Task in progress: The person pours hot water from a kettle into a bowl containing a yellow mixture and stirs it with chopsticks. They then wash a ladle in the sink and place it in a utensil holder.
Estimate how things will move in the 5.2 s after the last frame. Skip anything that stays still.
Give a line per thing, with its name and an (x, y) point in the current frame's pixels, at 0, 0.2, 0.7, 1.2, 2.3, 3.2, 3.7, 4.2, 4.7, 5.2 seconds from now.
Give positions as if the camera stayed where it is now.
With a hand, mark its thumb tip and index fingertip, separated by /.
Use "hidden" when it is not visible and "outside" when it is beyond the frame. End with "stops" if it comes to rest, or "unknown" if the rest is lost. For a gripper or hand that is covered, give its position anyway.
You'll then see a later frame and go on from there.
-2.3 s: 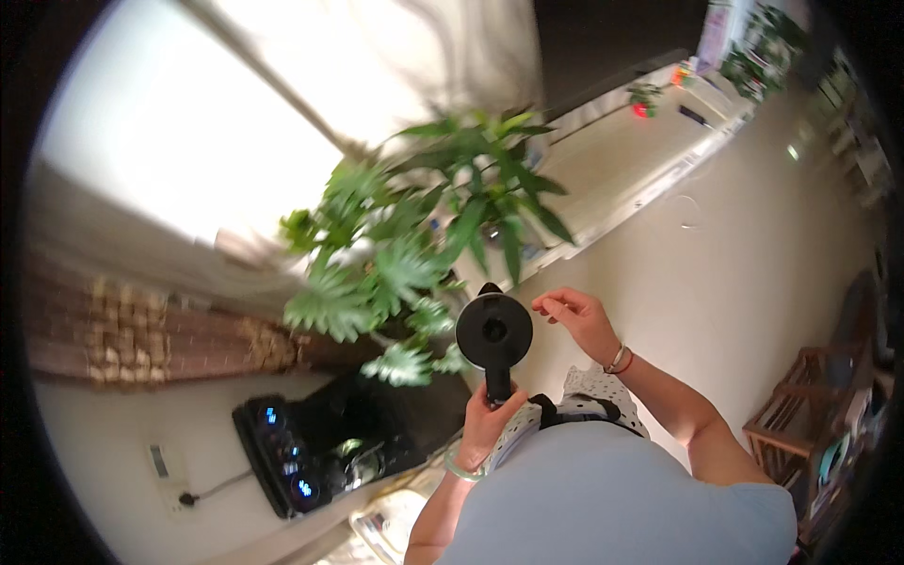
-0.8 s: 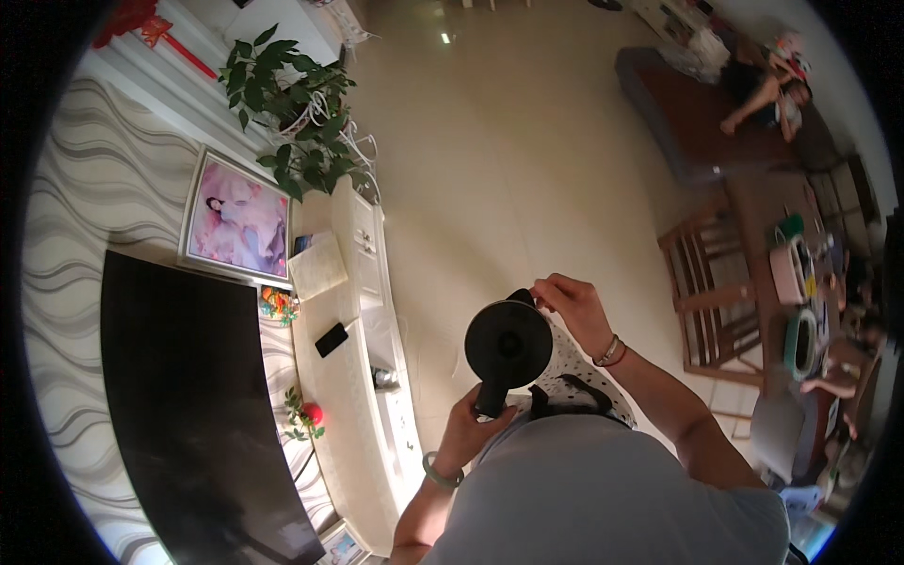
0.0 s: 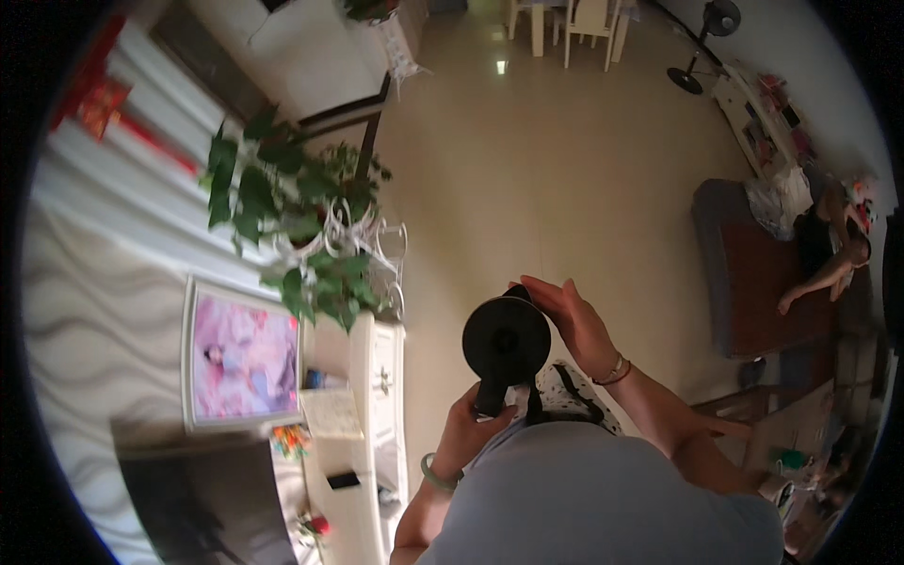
black electric kettle: (506, 342) (509, 218) (465, 62) (456, 8) outside outside outside outside stops
left hand: (515, 408)/(509, 387) (517, 284)/(506, 276) (481, 93)/(474, 93) (458, 21)/(454, 24) outside outside outside outside stops
right hand: (572, 278)/(522, 277) (576, 175)/(533, 179) (493, 30)/(470, 47) outside outside outside outside outside outside outside

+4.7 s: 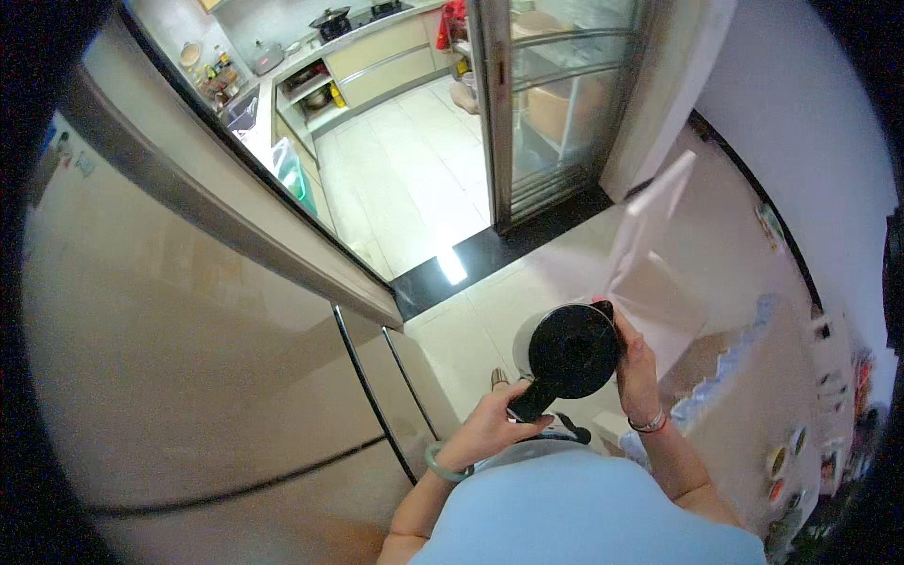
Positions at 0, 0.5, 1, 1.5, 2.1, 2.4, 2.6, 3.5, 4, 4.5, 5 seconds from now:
black electric kettle: (571, 353) (421, 170) (331, 114) (291, 88) (262, 93) (243, 115) (236, 122) (227, 135) stops
pair of wooden chopsticks: hidden hidden (247, 133) (247, 133) (247, 133) (247, 133) (247, 133) (220, 111) (226, 122) stops
left hand: (549, 420)/(547, 396) (428, 218)/(423, 215) (347, 131)/(342, 141) (296, 94)/(293, 101) (267, 91)/(266, 95) (250, 110)/(249, 114) (242, 117)/(241, 119) (231, 128)/(231, 130) stops
right hand: (639, 331)/(604, 303) (453, 119)/(434, 135) (338, 76)/(331, 95) (303, 62)/(298, 77) (266, 77)/(263, 86) (262, 115)/(259, 119) (264, 127)/(257, 133) (227, 112)/(229, 115) (231, 125)/(232, 127) stops

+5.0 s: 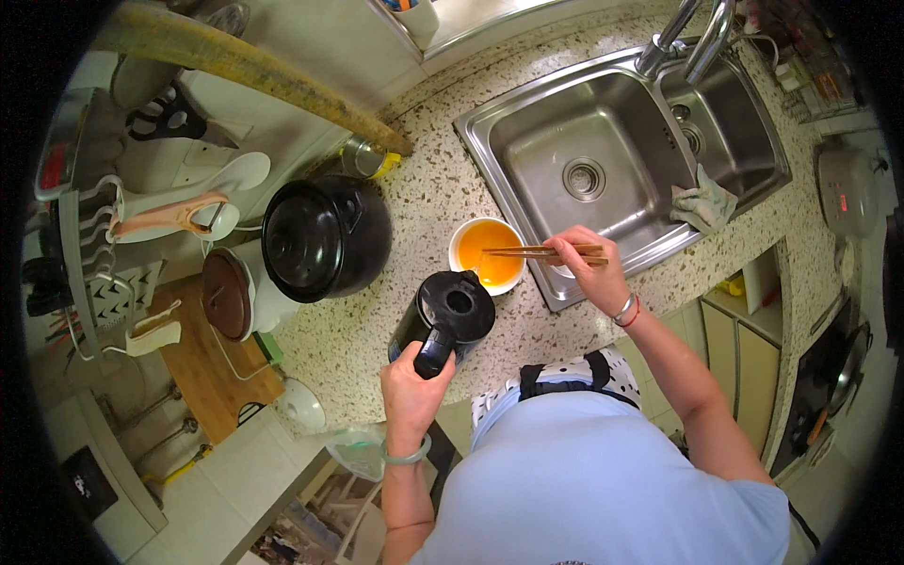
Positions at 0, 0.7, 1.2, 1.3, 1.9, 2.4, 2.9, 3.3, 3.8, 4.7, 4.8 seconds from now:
right hand: (554, 248)/(547, 251) (545, 244)/(539, 247) (543, 242)/(538, 246) stops

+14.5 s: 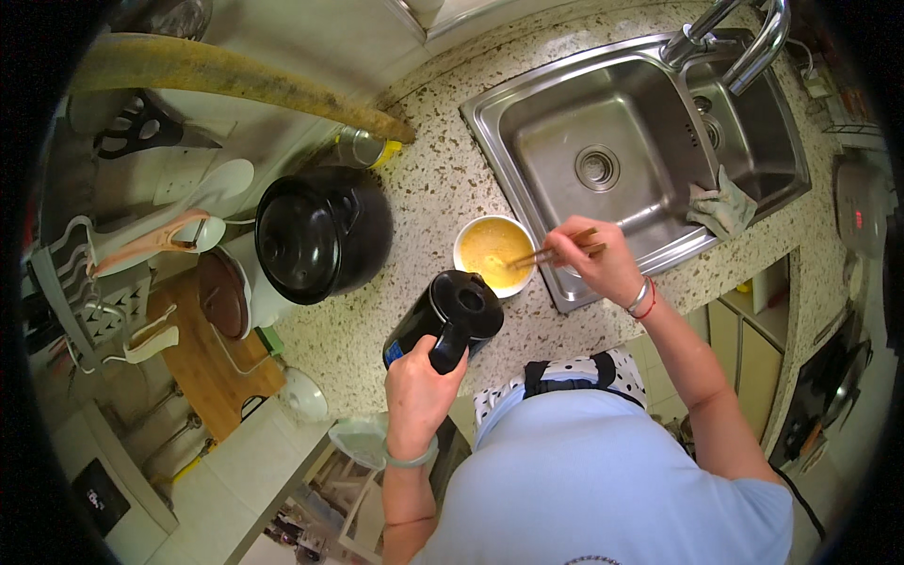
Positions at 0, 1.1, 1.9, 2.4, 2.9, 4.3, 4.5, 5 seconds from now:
pair of wooden chopsticks: (554, 251) (554, 240) (590, 249) (697, 471) (736, 491) (557, 249) (558, 253) (554, 259)
left hand: (462, 350)/(440, 356) (464, 348)/(441, 354) (449, 362)/(431, 369) (448, 364)/(430, 367) (453, 362)/(435, 364) (456, 355)/(432, 359) stops
right hand: (554, 237)/(551, 241) (555, 229)/(552, 232) (629, 224)/(613, 234) (815, 296)/(791, 349) (824, 315)/(799, 378) (563, 247)/(559, 248) stops

